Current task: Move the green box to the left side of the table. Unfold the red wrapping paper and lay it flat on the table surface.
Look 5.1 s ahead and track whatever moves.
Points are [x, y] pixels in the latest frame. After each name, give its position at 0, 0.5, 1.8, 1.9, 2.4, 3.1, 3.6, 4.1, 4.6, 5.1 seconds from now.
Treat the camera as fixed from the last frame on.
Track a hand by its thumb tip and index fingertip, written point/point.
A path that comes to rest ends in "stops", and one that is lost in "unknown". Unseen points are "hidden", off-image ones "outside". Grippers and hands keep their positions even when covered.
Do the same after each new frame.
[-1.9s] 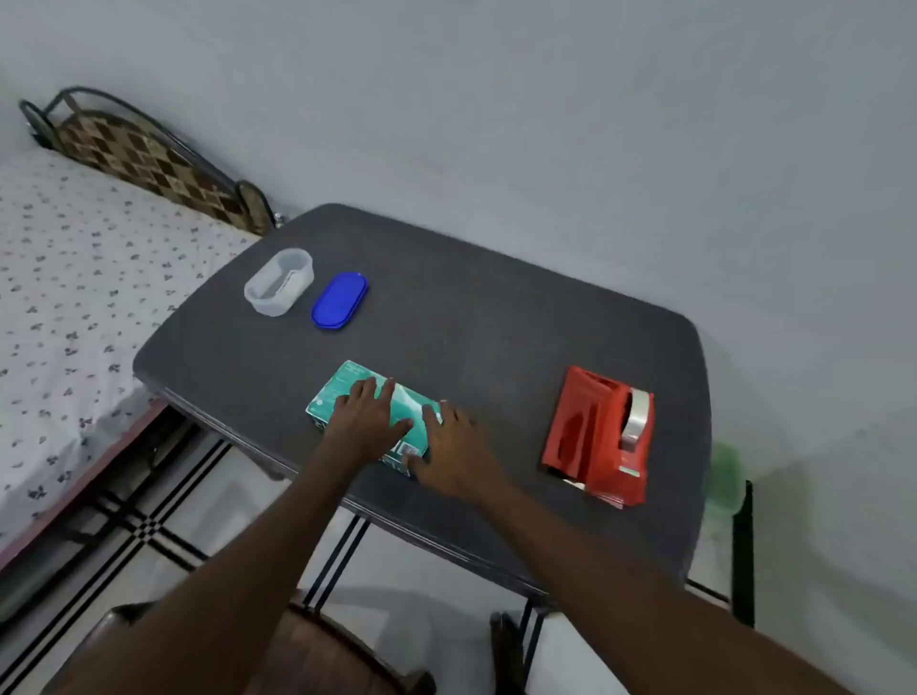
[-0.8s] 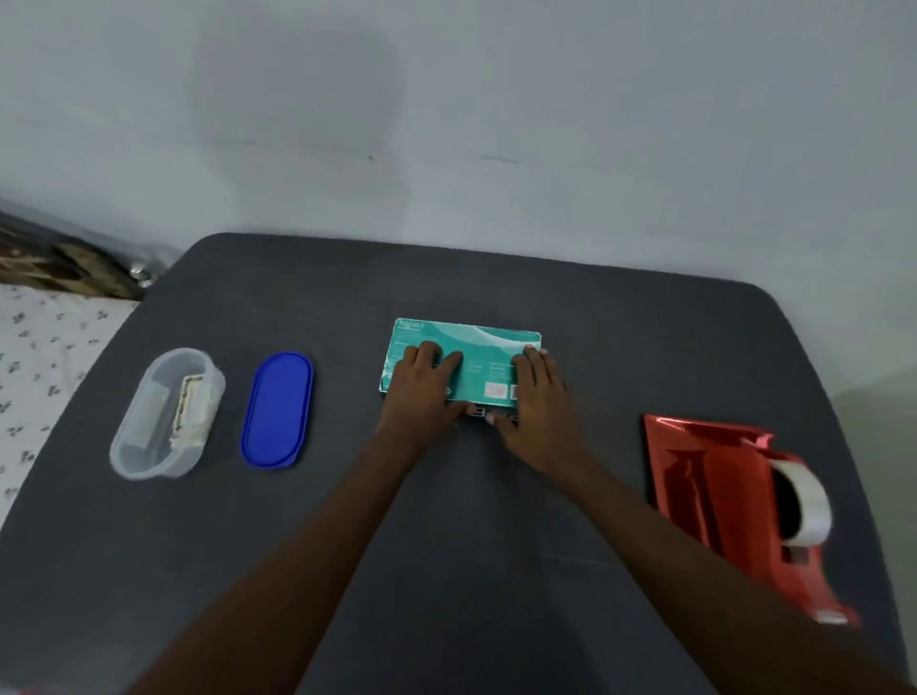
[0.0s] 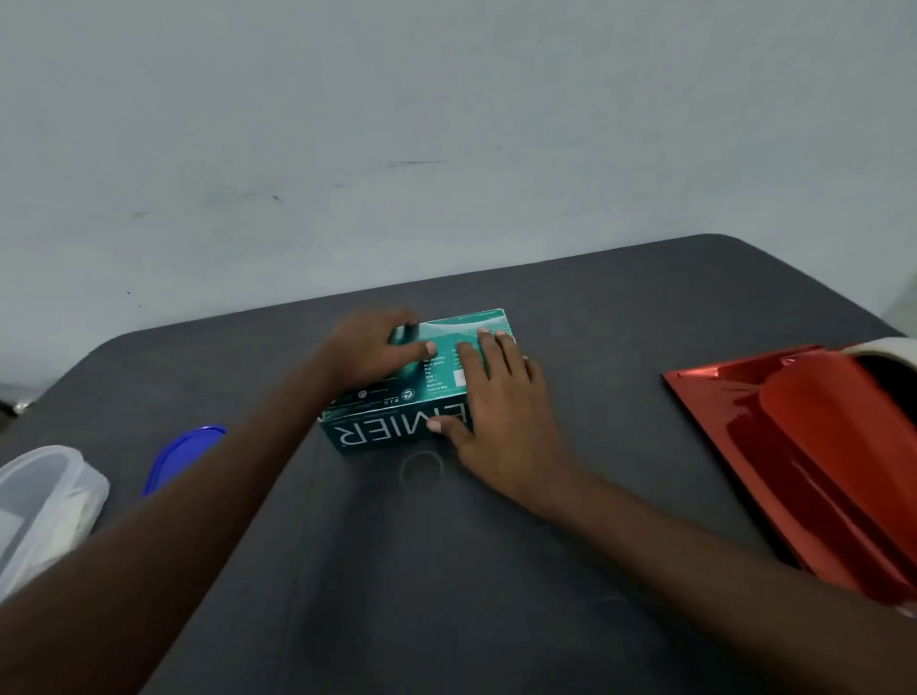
green tissue box: [423, 380] [407, 458] outside outside outside stops
red foil wrapping paper: [752, 459] [752, 459] [752, 459] [752, 459] [752, 459] [794, 489] [715, 488] [536, 525] [527, 526] [516, 599]
red tape dispenser: [853, 437] [853, 437] [853, 437] [853, 437] [853, 437] [895, 461] [860, 478] [707, 470] [673, 486] [693, 499]
left hand: [430, 344]/[417, 334] [396, 441]/[381, 444] outside outside [713, 561]/[656, 544] [757, 484]/[733, 479] [666, 481]/[647, 479] [443, 538]/[426, 533] [484, 532]/[436, 487] [471, 549]/[485, 537]
right hand: [426, 412]/[466, 340] [443, 492]/[530, 430] outside outside/[175, 656] [781, 569]/[860, 493] outside outside [730, 563]/[800, 504] [677, 585]/[754, 535] [553, 625]/[554, 639]

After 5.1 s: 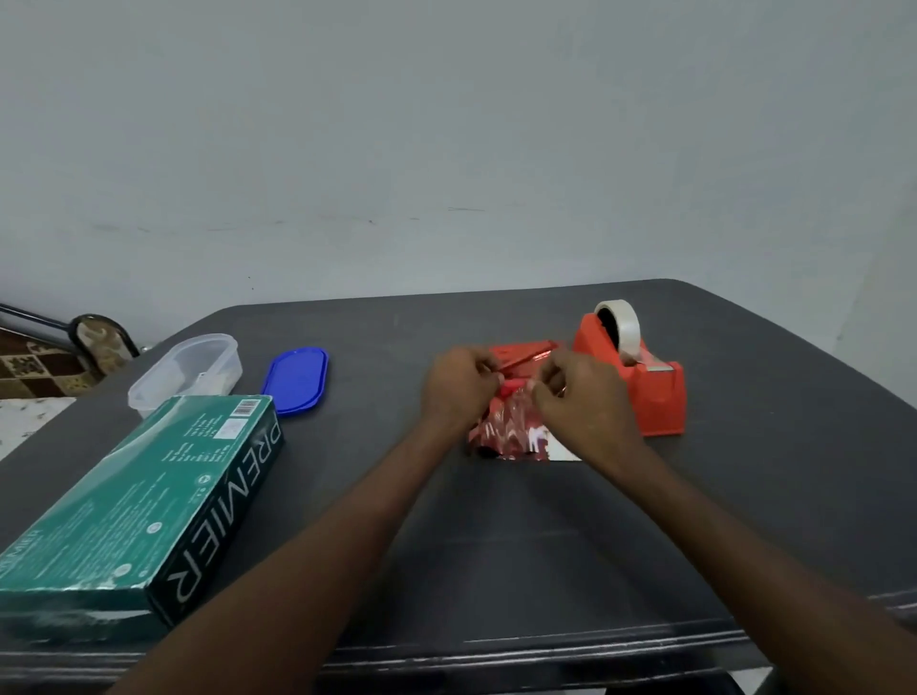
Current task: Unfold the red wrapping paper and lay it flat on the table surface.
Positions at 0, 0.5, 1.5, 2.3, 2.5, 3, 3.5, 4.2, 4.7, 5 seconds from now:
red foil wrapping paper: [519, 406] [490, 363] [474, 342] [465, 379] [467, 392] [460, 402] [456, 404] [456, 427] [446, 433] [446, 433]
left hand: [493, 379]/[502, 375] [423, 303]/[438, 279] [422, 399]/[398, 375] [465, 374]/[429, 331] [467, 367]/[439, 326] [448, 384]/[413, 363] [449, 413]/[409, 372] [436, 417]/[426, 370] [428, 428]/[397, 384] [456, 408]/[422, 380]
right hand: [541, 384]/[540, 389] [500, 405]/[495, 394] [468, 386]/[476, 368] [479, 429]/[496, 414] [477, 386]/[489, 384] [492, 389]/[501, 382] [476, 396]/[494, 391] stops

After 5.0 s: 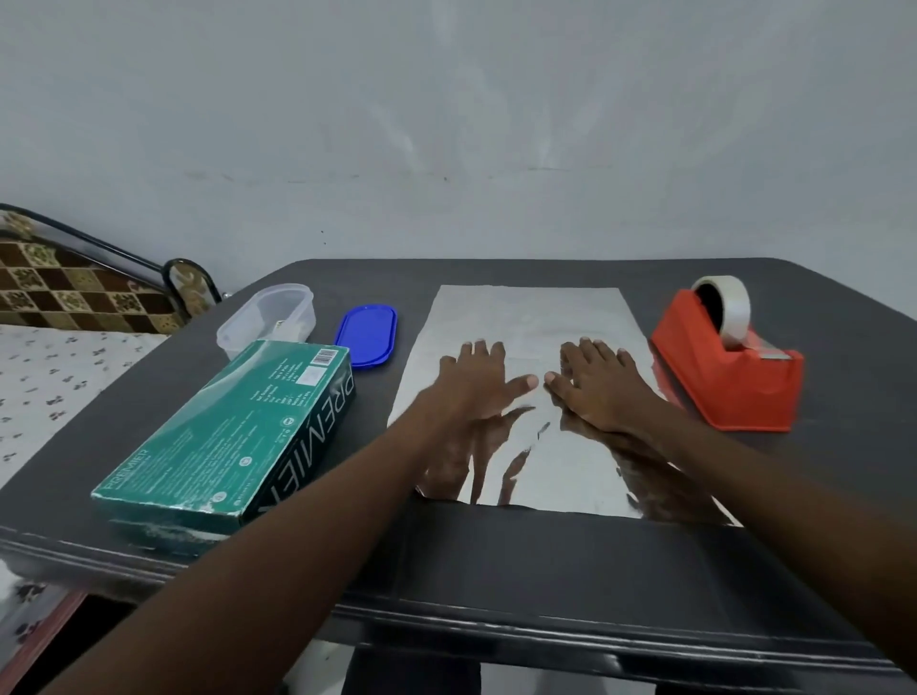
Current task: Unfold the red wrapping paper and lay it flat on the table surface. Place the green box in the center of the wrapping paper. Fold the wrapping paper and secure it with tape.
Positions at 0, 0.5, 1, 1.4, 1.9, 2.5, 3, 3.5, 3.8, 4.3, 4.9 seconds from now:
green tissue box: [236, 430] [236, 430] [275, 443] [283, 413] [481, 274] [543, 318] [532, 326] [528, 326] [530, 323] stops
left hand: [531, 378]/[494, 347] [428, 335]/[403, 330] [323, 409]/[249, 358] [343, 390]/[274, 316] [487, 292]/[433, 218] [507, 316]/[479, 313] [495, 326]/[472, 321] [483, 265]/[458, 265] [503, 281]/[486, 266] [493, 292]/[496, 285] [490, 282]/[513, 268]
right hand: [554, 371]/[568, 366] [532, 365]/[560, 351] [334, 377]/[356, 369] [349, 308]/[366, 332] [558, 250]/[563, 257] [612, 310]/[611, 327] [592, 312]/[618, 320] [501, 349]/[524, 290] [500, 353]/[521, 289] [499, 352]/[519, 286] [503, 351]/[535, 288]

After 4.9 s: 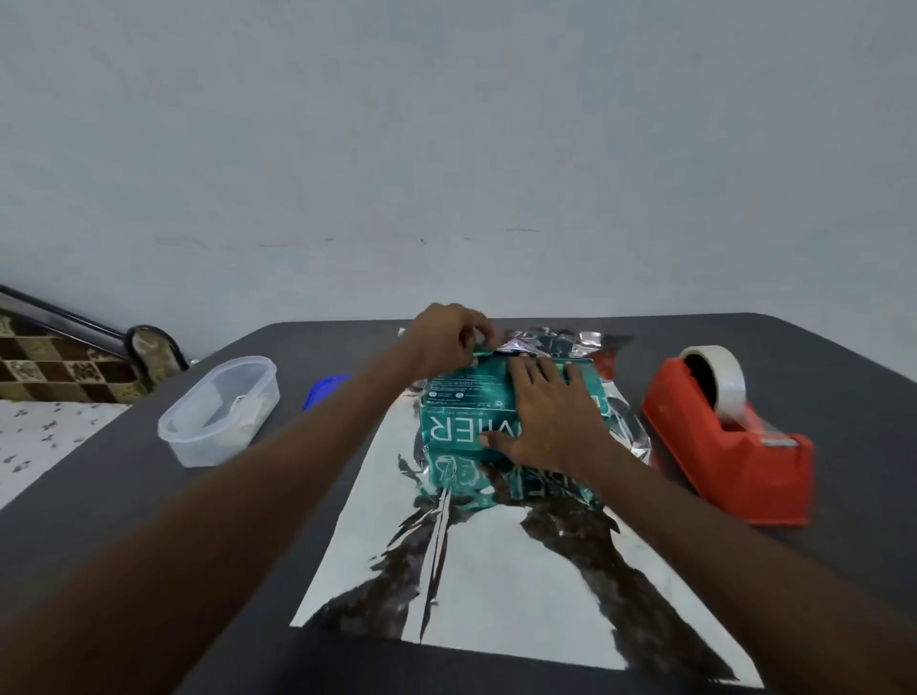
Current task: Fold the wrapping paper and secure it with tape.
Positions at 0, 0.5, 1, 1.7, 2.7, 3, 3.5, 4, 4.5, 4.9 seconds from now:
green tissue box: [510, 408] [476, 483] stops
red foil wrapping paper: [519, 509] [514, 508] [515, 509] [507, 515] [495, 537] [495, 539] [488, 539] [483, 548] [493, 536] [489, 543]
left hand: [464, 354]/[489, 338] [497, 408]/[491, 372] [492, 407]/[483, 369] [481, 411]/[481, 377] [446, 442]/[447, 433] [438, 448]/[444, 434] [404, 441]/[422, 431] [381, 372]/[374, 381] [373, 396]/[367, 398] [440, 389]/[435, 371]
right hand: [479, 432]/[513, 359] [545, 368]/[566, 335] [552, 388]/[585, 394] [540, 427]/[530, 390] [557, 439]/[551, 430] [556, 444]/[554, 436] [578, 450]/[553, 434] [563, 442]/[550, 432] [552, 451]/[553, 439] [557, 445]/[551, 435]

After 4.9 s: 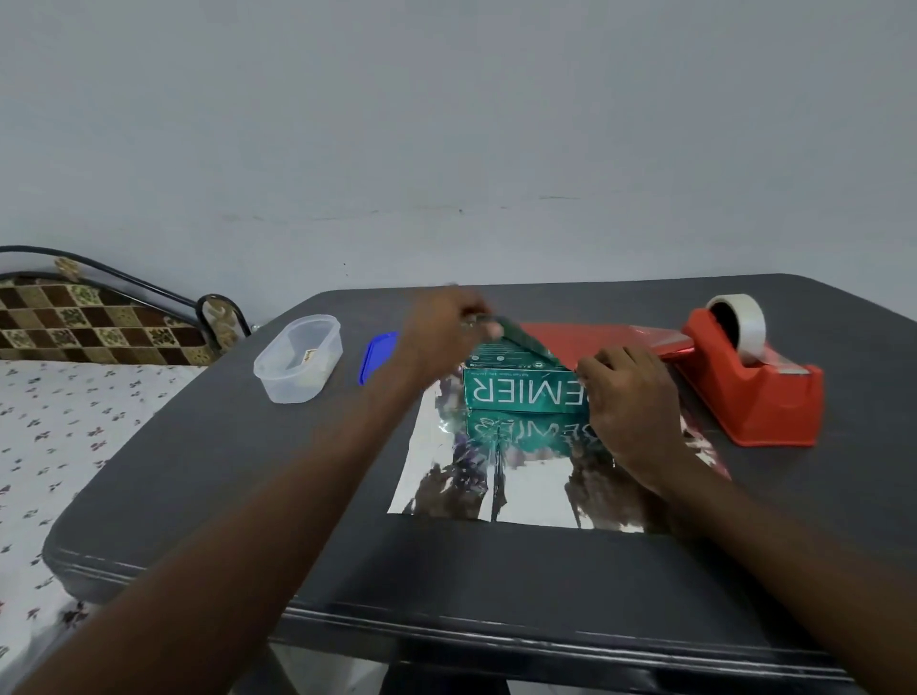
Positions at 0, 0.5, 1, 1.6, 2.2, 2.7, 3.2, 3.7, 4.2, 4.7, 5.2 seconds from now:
red foil wrapping paper: [547, 430] [547, 415] [559, 411] [551, 409] [553, 405] [546, 405] [548, 405] [550, 405] [558, 405] stops
left hand: [494, 331]/[488, 317] [501, 350]/[497, 346] [545, 358]/[551, 343] [490, 373]/[507, 364] [493, 375]/[511, 360] [478, 358]/[475, 354] [465, 371]/[467, 367] [456, 375]/[467, 363] [531, 351]/[542, 350] [534, 355]/[543, 355] [539, 357]/[540, 357]
right hand: [594, 379]/[589, 370] [594, 372]/[588, 360] [587, 371]/[582, 360] [597, 364]/[590, 360] [576, 356]/[589, 361] [576, 361]/[591, 364] [574, 363]/[590, 364] [575, 363]/[591, 364] [579, 363]/[590, 366] [593, 420]/[595, 370] [608, 379]/[610, 394]

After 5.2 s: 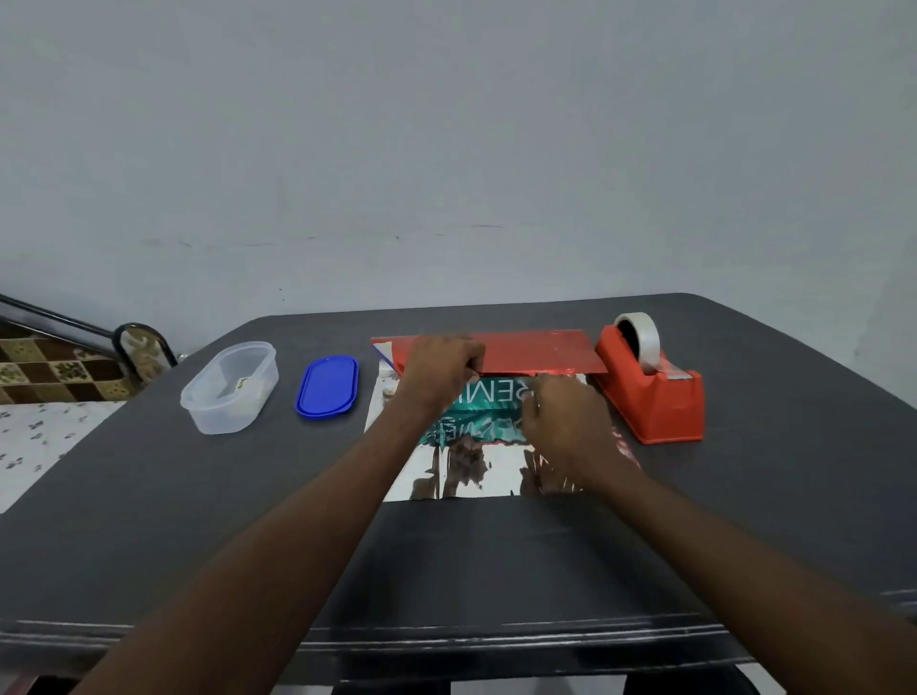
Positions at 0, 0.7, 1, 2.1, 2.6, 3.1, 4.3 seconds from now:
red foil wrapping paper: [494, 416] [500, 414] [499, 416] [497, 417] [497, 356] [496, 356] [504, 353]
piece of clear tape: hidden hidden hidden [653, 402] [489, 370] [487, 378] [502, 370]
left hand: [471, 374]/[472, 374] [478, 372]/[480, 369] [479, 373]/[480, 368] [477, 371]/[480, 367] [475, 374]/[477, 368] [478, 378]/[477, 371] [485, 383]/[496, 360]
right hand: [531, 391]/[534, 405] [674, 364]/[686, 367] [681, 379]/[684, 382] [646, 404]/[643, 412] [489, 368]/[497, 380] [497, 386]/[509, 400] [521, 370]/[520, 368]

